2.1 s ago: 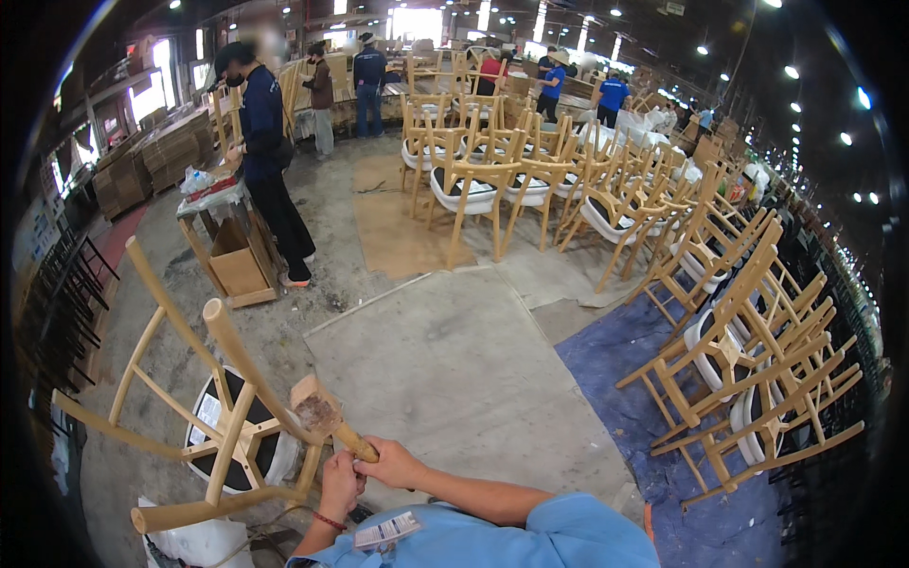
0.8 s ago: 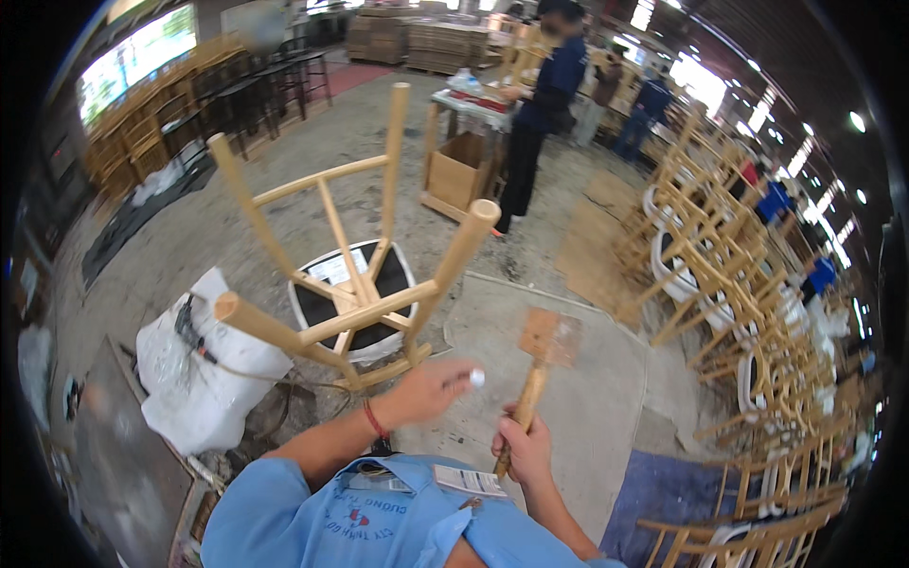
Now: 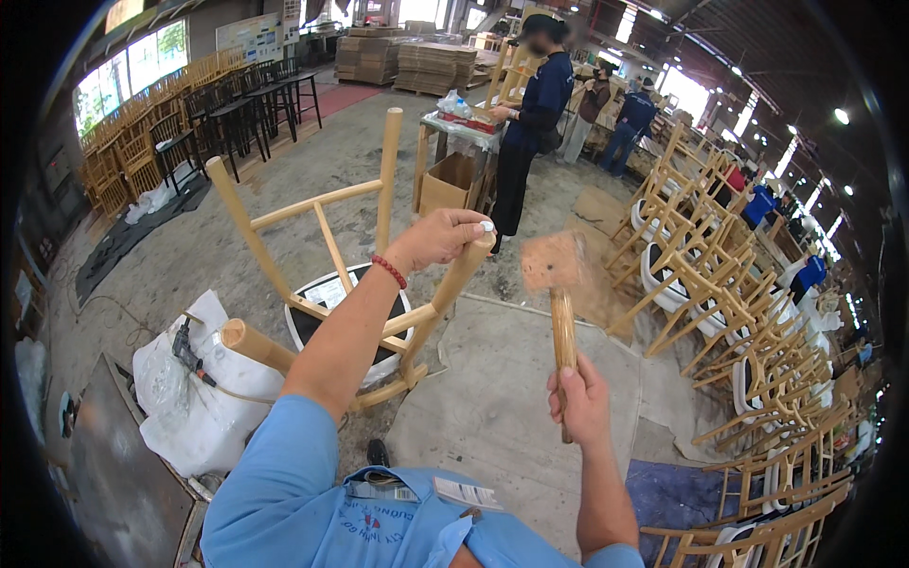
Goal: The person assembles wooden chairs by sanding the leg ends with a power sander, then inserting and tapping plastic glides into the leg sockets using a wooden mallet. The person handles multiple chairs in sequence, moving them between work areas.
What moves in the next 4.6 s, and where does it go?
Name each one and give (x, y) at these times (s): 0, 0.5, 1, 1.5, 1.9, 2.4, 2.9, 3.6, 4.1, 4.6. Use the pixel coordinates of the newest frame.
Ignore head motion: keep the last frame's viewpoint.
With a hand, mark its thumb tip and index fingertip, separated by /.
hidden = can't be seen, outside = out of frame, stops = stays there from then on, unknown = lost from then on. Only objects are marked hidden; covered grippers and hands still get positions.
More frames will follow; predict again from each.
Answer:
wooden mallet: (560, 298) (541, 225) (554, 217) (826, 97) (600, 356) (534, 227) (444, 187) (440, 147) (439, 110) (422, 92)
white plastic glide: hidden hidden hidden hidden hidden hidden hidden (404, 140) (389, 103) (390, 105)
left hand: (485, 228)/(492, 229) (489, 227)/(492, 226) (488, 233)/(492, 231) (477, 265)/(463, 246) (460, 263)/(450, 253) (421, 235)/(428, 242) (458, 229)/(456, 241) (404, 151)/(404, 159) (391, 108)/(395, 112) (390, 110)/(394, 112)
right hand: (566, 367)/(555, 359) (580, 286)/(580, 255) (598, 280)/(593, 252) (773, 157)/(745, 170) (629, 398)/(623, 393) (520, 281)/(525, 279) (462, 232)/(467, 226) (452, 184)/(455, 176) (453, 148)/(450, 136) (445, 111)/(442, 105)

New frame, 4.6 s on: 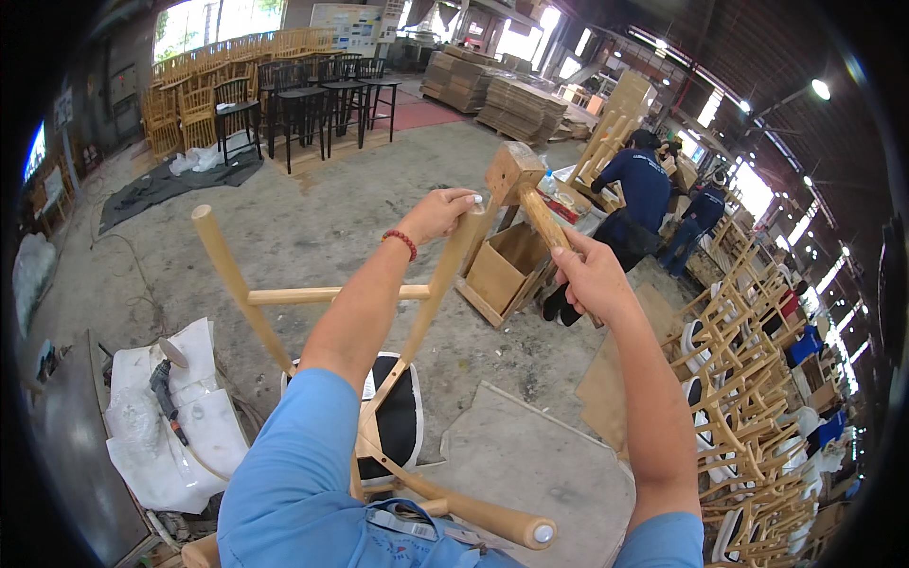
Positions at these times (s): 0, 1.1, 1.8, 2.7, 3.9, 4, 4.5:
wooden mallet: (533, 203) (511, 227) (715, 382) (194, 259) (209, 196) (204, 178) (204, 187)
white plastic glide: hidden hidden hidden (149, 411) (200, 212) stops
left hand: (475, 199)/(479, 199) (455, 216)/(467, 225) (408, 366)/(411, 369) (204, 412)/(215, 370) (216, 205)/(233, 202) stops
right hand: (559, 253)/(554, 231) (596, 236)/(586, 230) (664, 471)/(652, 454) (201, 383)/(229, 372) (229, 245)/(241, 246) (224, 223)/(240, 222) (219, 201)/(241, 189)

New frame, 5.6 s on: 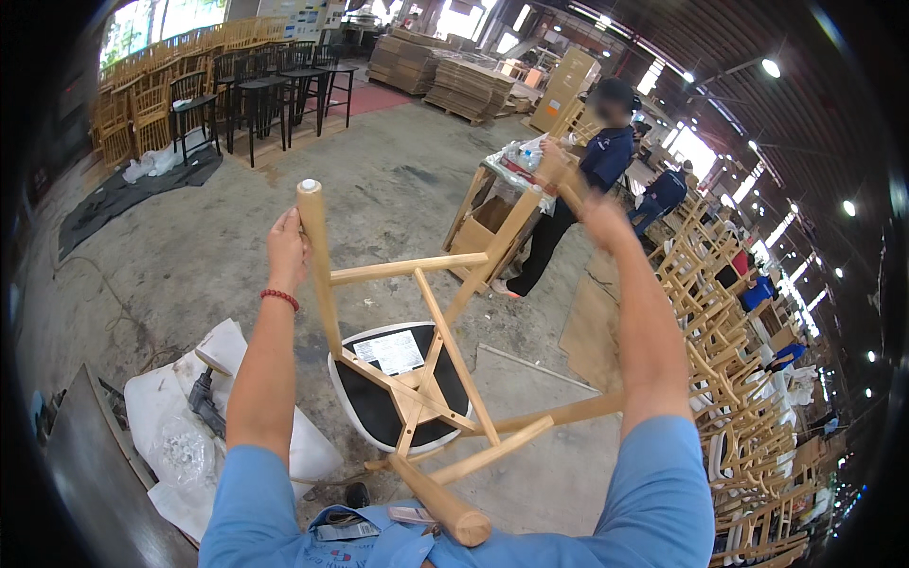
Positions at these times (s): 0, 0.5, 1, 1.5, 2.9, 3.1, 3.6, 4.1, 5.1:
wooden mallet: (568, 187) (610, 110) (748, 242) (630, 506) outside outside outside outside (601, 531)
white plastic glide: hidden hidden hidden hidden outside (458, 531) (472, 517) (471, 517) (466, 526)
left hand: (276, 210)/(287, 206) (279, 210)/(290, 210) (262, 254)/(268, 249) (411, 522)/(416, 513) outside/(467, 557) (447, 510)/(447, 484) (457, 487)/(469, 469) (457, 492)/(469, 471) (451, 498)/(435, 470)
right hand: (573, 193)/(580, 199) (609, 156)/(622, 141) (735, 296)/(726, 283) (570, 523)/(575, 518) outside/(497, 565) outside outside outside/(617, 530) (628, 550)/(625, 529)

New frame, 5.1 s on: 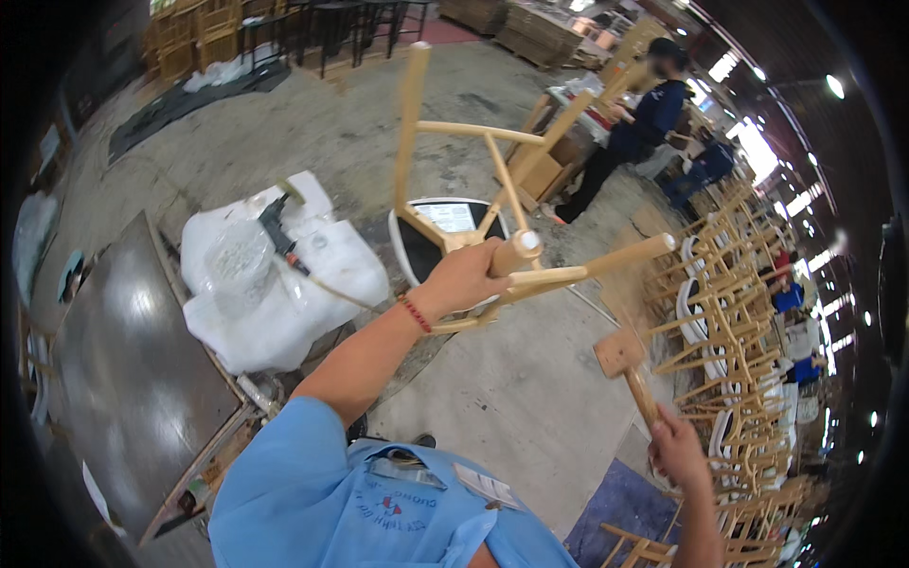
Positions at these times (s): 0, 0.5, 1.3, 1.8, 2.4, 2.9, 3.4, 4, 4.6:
wooden mallet: (633, 379) (420, 403) (251, 309) (285, 317) hidden hidden hidden hidden hidden
wooden chair with white seat: (466, 234) (466, 234) (466, 234) (466, 234) (493, 249) (569, 264) (685, 339) (683, 338) (690, 327)
left hand: (512, 284)/(504, 259) (223, 253)/(248, 254) (223, 413)/(230, 411) (439, 352)/(436, 349) (584, 278)/(574, 278) (645, 212)/(640, 212) (660, 246)/(656, 251) (648, 324)/(653, 331) (580, 374)/(569, 376)
right hand: (651, 427)/(650, 408) (455, 433)/(450, 420) (309, 312)/(310, 300) (532, 452)/(531, 449) (509, 541)/(502, 535) (629, 410)/(612, 417) (732, 368)/(726, 356) (671, 349)/(667, 333) (652, 335)/(656, 321)

